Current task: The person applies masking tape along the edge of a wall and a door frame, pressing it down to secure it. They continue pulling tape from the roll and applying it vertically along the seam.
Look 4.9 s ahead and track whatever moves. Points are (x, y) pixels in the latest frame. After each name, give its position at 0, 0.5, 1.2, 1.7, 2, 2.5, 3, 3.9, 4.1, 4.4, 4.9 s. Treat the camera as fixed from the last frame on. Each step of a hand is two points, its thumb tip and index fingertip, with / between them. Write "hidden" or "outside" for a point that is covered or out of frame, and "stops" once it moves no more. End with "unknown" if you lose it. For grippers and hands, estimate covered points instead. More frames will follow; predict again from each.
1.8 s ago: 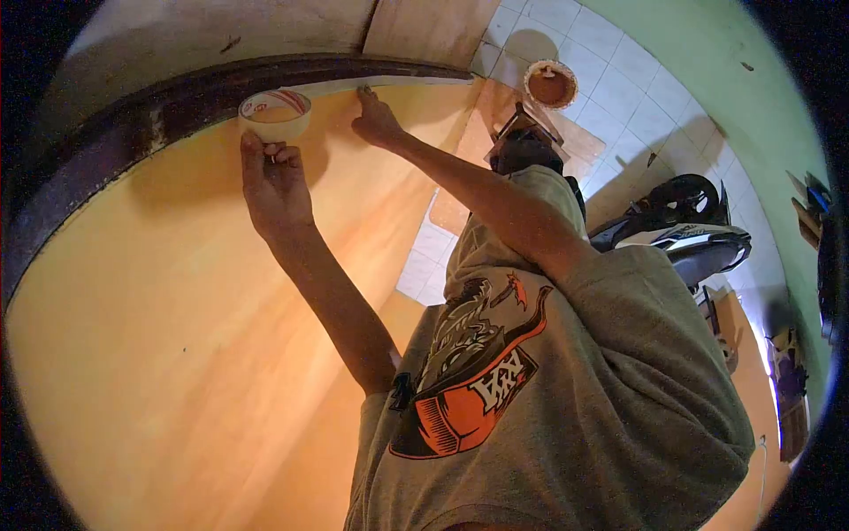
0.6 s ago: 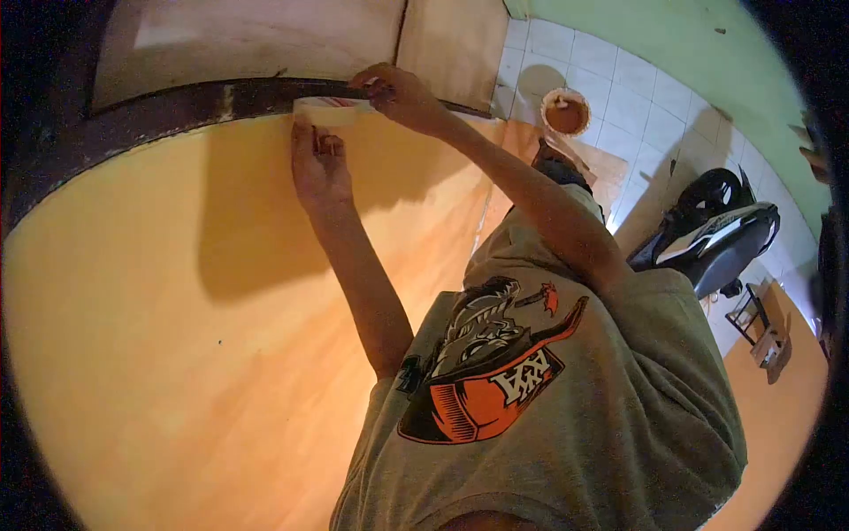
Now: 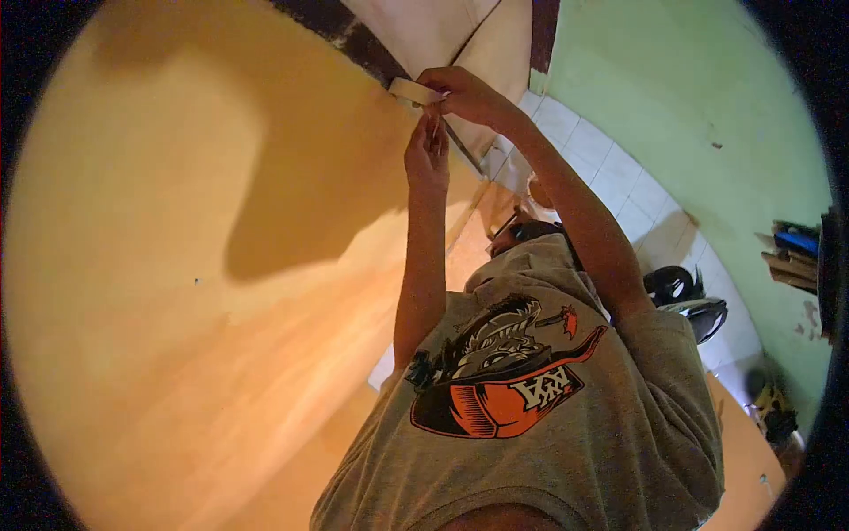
roll of masking tape: (415, 92) (400, 80) (394, 75) (400, 74) (396, 71) (389, 64) (375, 52) (387, 53) (385, 52) (384, 52) (398, 52)
left hand: (415, 125)/(423, 115) (408, 113)/(405, 99) (383, 115)/(387, 85) (375, 116)/(382, 85) (383, 111)/(386, 78) (367, 117)/(377, 86) (360, 109)/(369, 77) (375, 101)/(384, 81) (397, 90)/(324, 69) (423, 69)/(361, 26) (424, 70)/(386, 22)
right hand: (423, 109)/(418, 95) (403, 101)/(391, 83) (383, 70)/(380, 69) (393, 74)/(389, 77) (380, 73)/(383, 73) (373, 55)/(366, 59) (359, 29)/(358, 40) (361, 38)/(366, 54) (362, 34)/(371, 48) (357, 36)/(349, 35) (413, 101)/(411, 104)

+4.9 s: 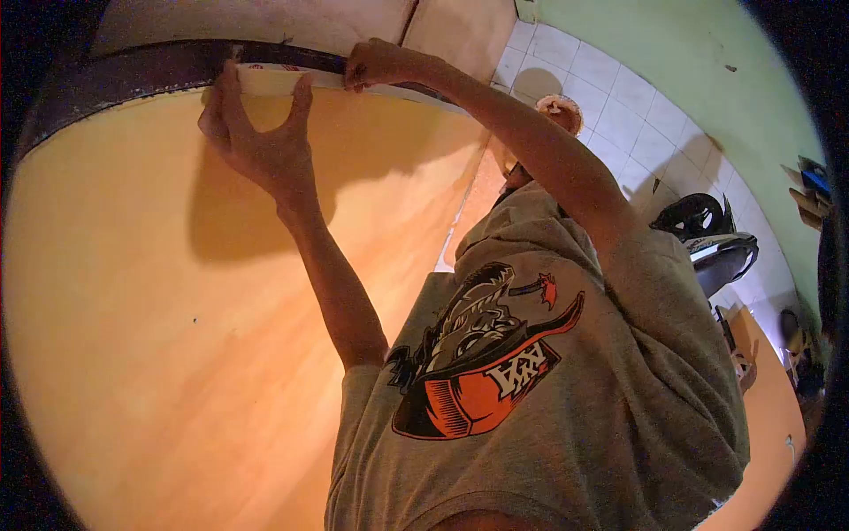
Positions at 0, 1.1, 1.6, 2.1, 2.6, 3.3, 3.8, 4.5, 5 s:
roll of masking tape: (269, 78) (274, 85) (278, 91) (274, 101) (251, 99) (199, 95) (161, 118) (101, 138) (97, 137)
left hand: (311, 78)/(239, 61) (310, 106)/(315, 91) (276, 135)/(275, 100) (279, 125)/(276, 93) (281, 133)/(273, 92) (271, 136)/(262, 96) (276, 121)/(267, 94) (269, 135)/(260, 97) (267, 123)/(259, 93)
right hand: (349, 84)/(351, 87) (228, 66)/(282, 79) (232, 92)/(289, 89) (237, 107)/(285, 81) (241, 91)/(254, 92) (186, 78)/(190, 69) (144, 109)/(150, 102) (128, 131)/(112, 129) (70, 154)/(95, 146)

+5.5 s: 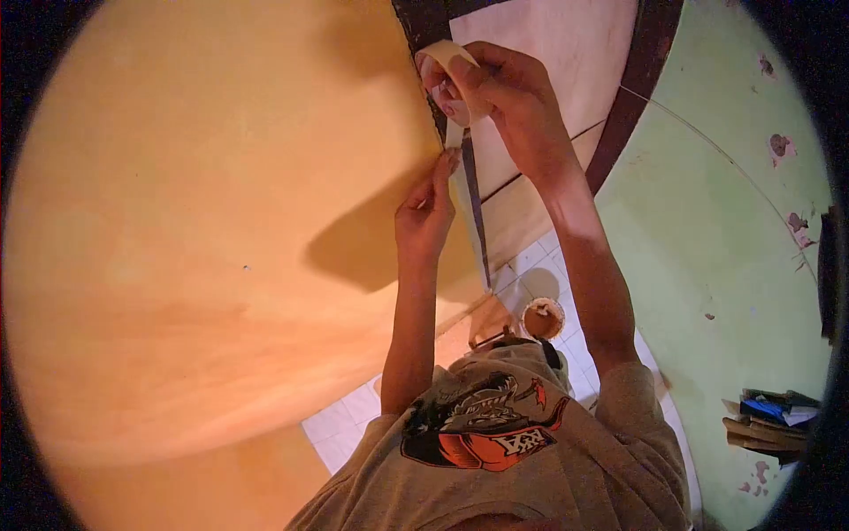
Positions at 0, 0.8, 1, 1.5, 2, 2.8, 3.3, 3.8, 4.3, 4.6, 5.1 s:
roll of masking tape: (450, 82) (445, 56) (451, 59) (463, 87) (468, 91) (458, 81) (454, 71) (465, 94) (460, 95) (457, 84) (448, 53)
left hand: (423, 181)/(445, 155) (422, 181)/(444, 155) (439, 201)/(450, 183) (464, 61)/(449, 57) (455, 87)/(439, 76) (451, 101)/(435, 86) (470, 116)/(456, 103) (460, 163)/(451, 150) (458, 146)/(448, 114) (457, 143)/(449, 118) (458, 143)/(452, 109)
right hand: (456, 60)/(436, 78) (478, 69)/(453, 51) (473, 60)/(448, 34) (465, 92)/(452, 72) (451, 154)/(464, 100) (444, 112)/(428, 16) (525, 51)/(502, 28) (478, 71)/(463, 66) (471, 83)/(461, 69) (470, 68)/(459, 53) (465, 34)/(449, 17)

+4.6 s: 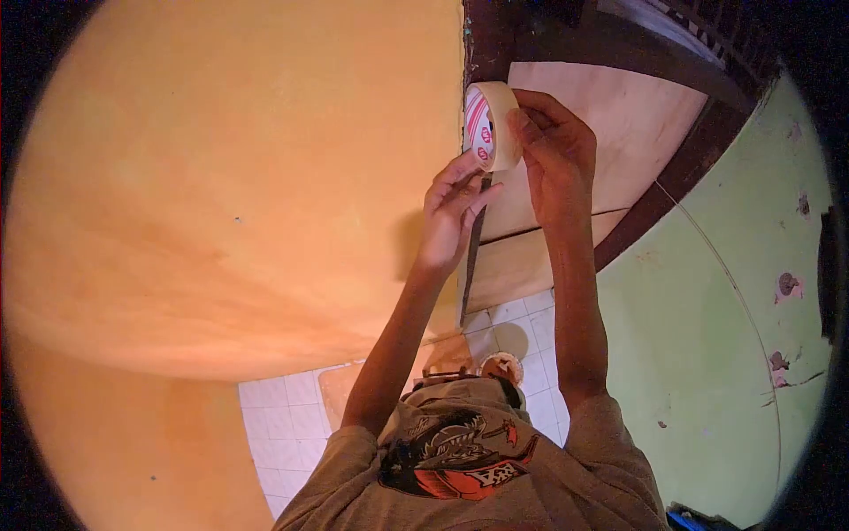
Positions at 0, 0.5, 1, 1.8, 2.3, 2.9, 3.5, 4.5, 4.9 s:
roll of masking tape: (492, 126) (495, 94) (496, 23) outside outside (505, 25) (519, 22) (508, 17) (506, 11)
right hand: (510, 115)/(507, 97) (517, 82)/(510, 60) (526, 6)/outside outside outside (541, 56)/(537, 16) (578, 27)/(559, 3) (557, 24)/outside outside

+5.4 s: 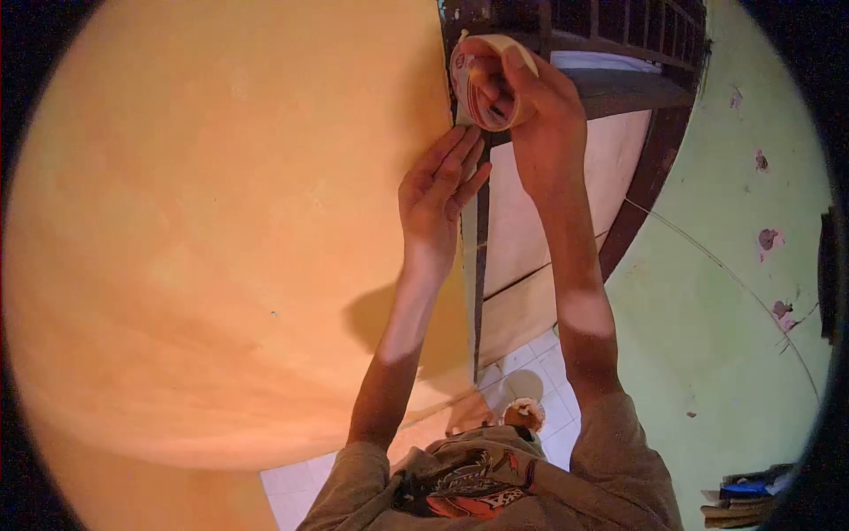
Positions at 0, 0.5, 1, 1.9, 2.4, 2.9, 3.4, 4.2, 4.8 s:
roll of masking tape: (494, 82) (487, 73) (490, 76) (499, 39) (487, 9) (485, 14) (509, 1) hidden hidden
left hand: (454, 157)/(460, 130) (462, 140)/(464, 100) (455, 124)/(463, 91) (456, 104)/(473, 80) (452, 91)/(466, 62) (468, 50)/(461, 30) (480, 46)/(471, 23) (480, 44)/(476, 30) (484, 37)/(481, 25)
right hand: (512, 49)/(474, 50) (525, 43)/(477, 39) (511, 42)/(477, 38) (558, 6)/(513, 5) outside outside outside (508, 168)/(521, 119) (452, 196)/(462, 146)

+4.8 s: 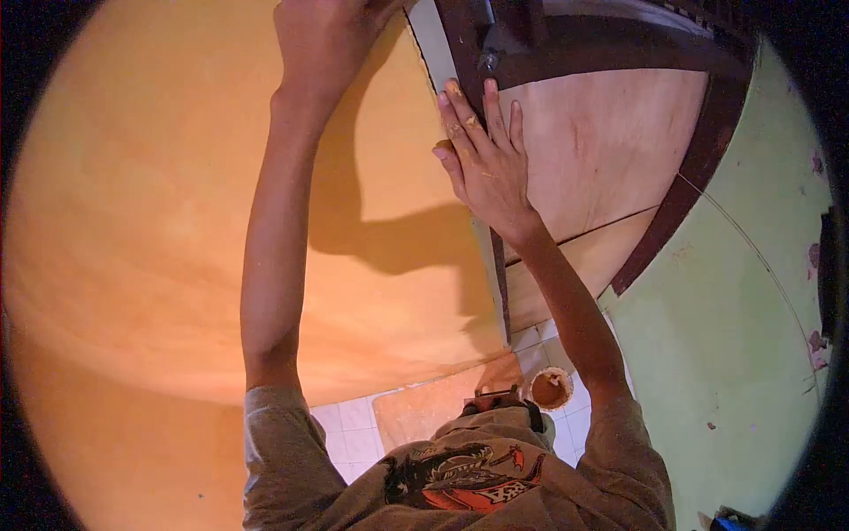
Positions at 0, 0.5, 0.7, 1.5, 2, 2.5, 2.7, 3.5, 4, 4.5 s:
right hand: (436, 150)/(442, 97) (426, 136)/(439, 79) (436, 147)/(452, 93) (439, 5)/outside outside outside outside outside outside outside

